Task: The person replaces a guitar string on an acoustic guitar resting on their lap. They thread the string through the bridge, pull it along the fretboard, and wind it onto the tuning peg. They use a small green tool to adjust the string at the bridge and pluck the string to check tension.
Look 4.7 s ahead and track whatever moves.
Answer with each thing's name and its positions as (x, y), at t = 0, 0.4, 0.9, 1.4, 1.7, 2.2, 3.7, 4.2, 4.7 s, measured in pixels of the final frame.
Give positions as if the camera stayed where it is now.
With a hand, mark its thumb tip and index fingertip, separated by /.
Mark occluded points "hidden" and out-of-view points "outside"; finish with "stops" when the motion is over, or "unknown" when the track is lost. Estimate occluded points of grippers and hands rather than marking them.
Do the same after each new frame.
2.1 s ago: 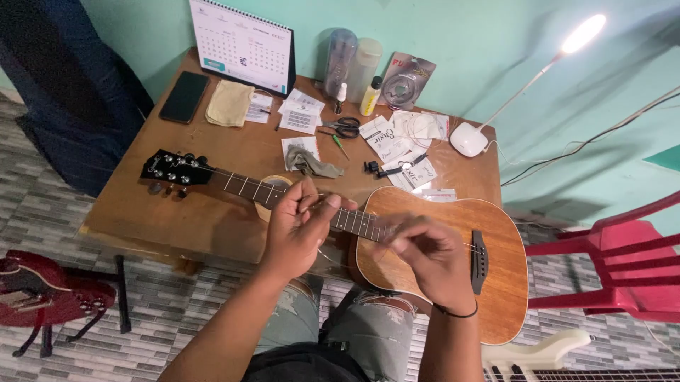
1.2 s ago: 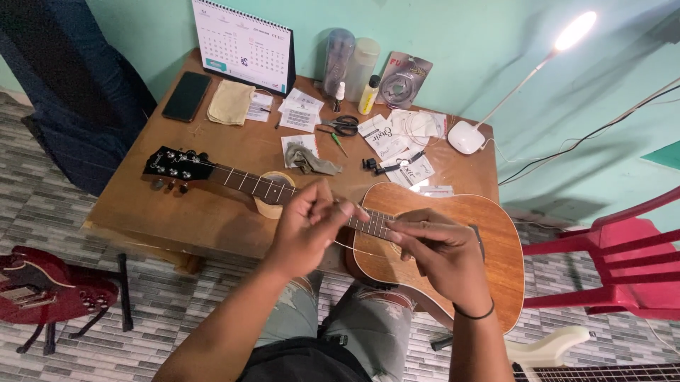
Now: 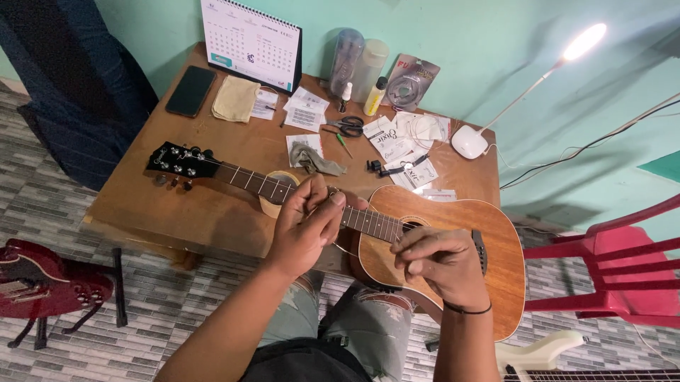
thin metal guitar string: (348, 251) (351, 252) (385, 239) (392, 244) (401, 227) (371, 267) (364, 308) (343, 300) (357, 282)
left hand: (343, 188)/(313, 206) (341, 193)/(314, 206) (370, 238)/(337, 244) (366, 243)/(336, 250) (363, 243)/(329, 247) (349, 210)/(332, 222) (339, 293)/(284, 324) (273, 268)/(265, 267) (305, 250)/(295, 212)
right hand: (410, 270)/(408, 257) (404, 258)/(401, 244) (406, 215)/(410, 199) (425, 223)/(425, 228) (433, 218)/(452, 208) (425, 275)/(423, 276) (386, 319)/(438, 325) (451, 284)/(441, 302) (443, 283)/(436, 295)

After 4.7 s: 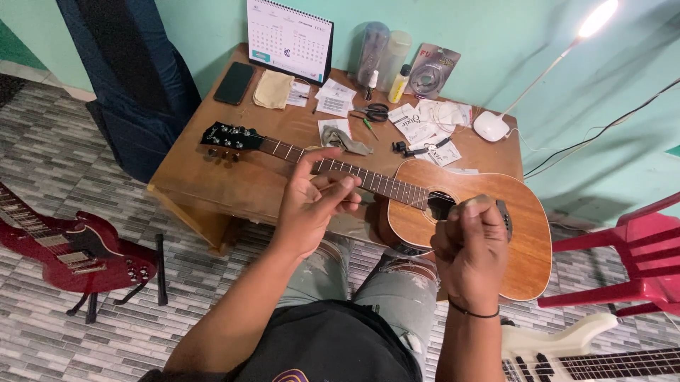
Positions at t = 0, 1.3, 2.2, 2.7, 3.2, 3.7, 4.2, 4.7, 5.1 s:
thin metal guitar string: (393, 210) (394, 219) (400, 224) (396, 222) (399, 212) (402, 244) (401, 247) (395, 236) (399, 205)
left hand: (349, 181)/(338, 155) (354, 199)/(371, 181) (370, 232)/(369, 256) (339, 215)/(379, 258) (319, 189)/(348, 219) (378, 264)/(375, 283) (376, 281)/(335, 280) (386, 254)/(333, 258) (319, 199)/(362, 194)
right hand: (470, 206)/(464, 219) (432, 215)/(421, 228) (440, 217)/(439, 235) (447, 206)/(443, 225) (466, 210)/(456, 226) (432, 228)/(434, 242) (446, 216)/(443, 234) (439, 217)/(431, 234) (452, 219)/(445, 235)

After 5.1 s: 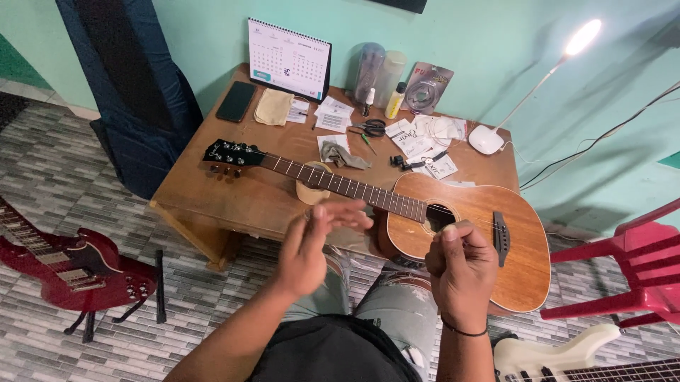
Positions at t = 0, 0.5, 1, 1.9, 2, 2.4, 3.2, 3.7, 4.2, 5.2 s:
thin metal guitar string: (398, 218) (401, 220) (401, 233) (367, 242) (368, 254) (387, 229) (377, 247) (377, 249) (347, 233) (428, 231)
left hand: (321, 212)/(363, 207) (347, 223)/(346, 208) (366, 259)/(378, 265) (299, 208)/(341, 213) (294, 200)/(309, 236) (356, 230)/(353, 241) (339, 217)/(367, 235) (320, 201)/(339, 211) (227, 145)/(237, 164) (345, 171)/(368, 178)
right hand: (450, 230)/(444, 246) (458, 229)/(450, 246) (446, 230)/(443, 250) (465, 220)/(454, 232) (467, 220)/(454, 234) (444, 219)/(436, 235) (420, 233)/(417, 247) (446, 249)/(442, 263) (434, 240)/(434, 226) (494, 270)/(494, 265)

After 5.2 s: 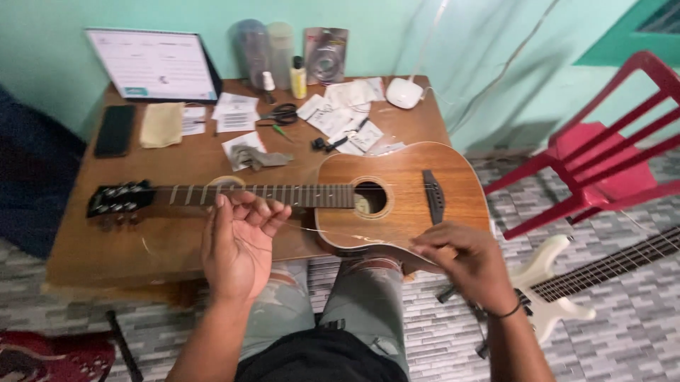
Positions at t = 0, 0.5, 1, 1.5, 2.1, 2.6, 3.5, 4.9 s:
thin metal guitar string: (335, 233) (383, 179) (382, 172) (380, 172) (344, 179) (349, 180) (377, 206) (245, 204)
left hand: (219, 200)/(250, 197) (320, 167)/(342, 163) (334, 162)/(353, 159) (341, 160)/(360, 157) (339, 166)/(359, 162) (350, 166)/(366, 161) (427, 192)/(424, 191) (189, 176)/(203, 207)
right hand: (416, 249)/(414, 245) (447, 190)/(454, 182) (441, 190)/(443, 187) (443, 185)/(442, 184) (435, 194)/(436, 191) (438, 188)/(438, 188) (454, 193)/(448, 186) (358, 206)/(354, 196)

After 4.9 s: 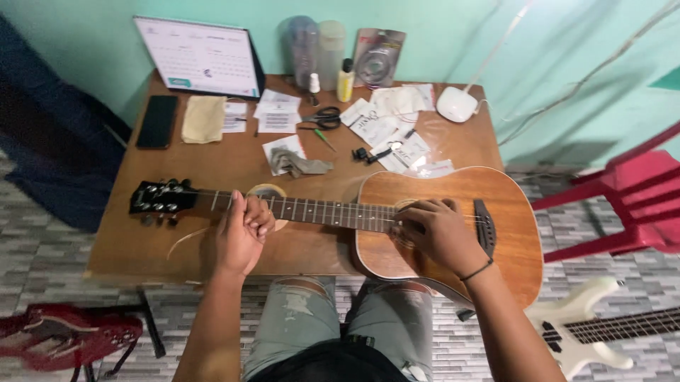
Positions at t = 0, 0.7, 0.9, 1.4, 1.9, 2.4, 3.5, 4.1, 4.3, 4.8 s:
thin metal guitar string: (287, 222) (292, 223) (309, 216) (304, 211) (297, 205) (304, 205) (293, 202) (309, 208) stops
small black bridge pin: (354, 155) (354, 155) (354, 155) (354, 155) (361, 155) (369, 155) hidden hidden hidden hidden
left hand: (235, 190)/(246, 222) (204, 203)/(284, 207) (324, 196)/(330, 174) (333, 196)/(326, 198) (331, 195)/(325, 199) (330, 195)/(324, 197) (323, 192)/(317, 198) (323, 194)/(313, 199) (323, 191)/(315, 198) (324, 188)/(321, 196)
right hand: (402, 233)/(399, 222) (338, 208)/(338, 206) (336, 211)/(334, 207) (361, 151)/(362, 150) (351, 152)/(358, 144) (376, 155)/(377, 148) (339, 193)/(342, 196) (319, 259)/(313, 238) (323, 258)/(317, 250) (344, 288)/(339, 259)

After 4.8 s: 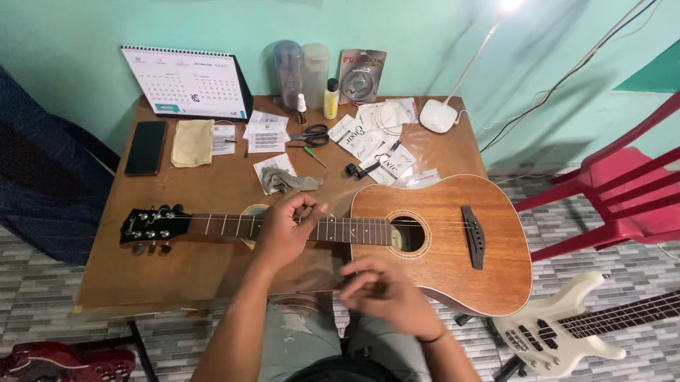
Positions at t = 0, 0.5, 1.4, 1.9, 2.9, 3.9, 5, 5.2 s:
thin metal guitar string: (313, 228) (374, 237) (421, 195) (407, 201) (390, 205) (404, 251) (342, 252) (331, 263)
left hand: (323, 206)/(320, 214) (399, 219)/(387, 223) (424, 192)/(392, 206) (412, 191)/(383, 210) (389, 194)/(359, 212) (461, 232)/(487, 218) (465, 230)/(462, 228) (464, 227)/(459, 227)
right hand: (349, 304)/(342, 275) (385, 279)/(385, 281) (506, 230)/(509, 223) (499, 221)/(492, 215) (482, 232)/(482, 227) (476, 232)/(476, 232) (536, 237)/(532, 225) (529, 235)/(521, 228)

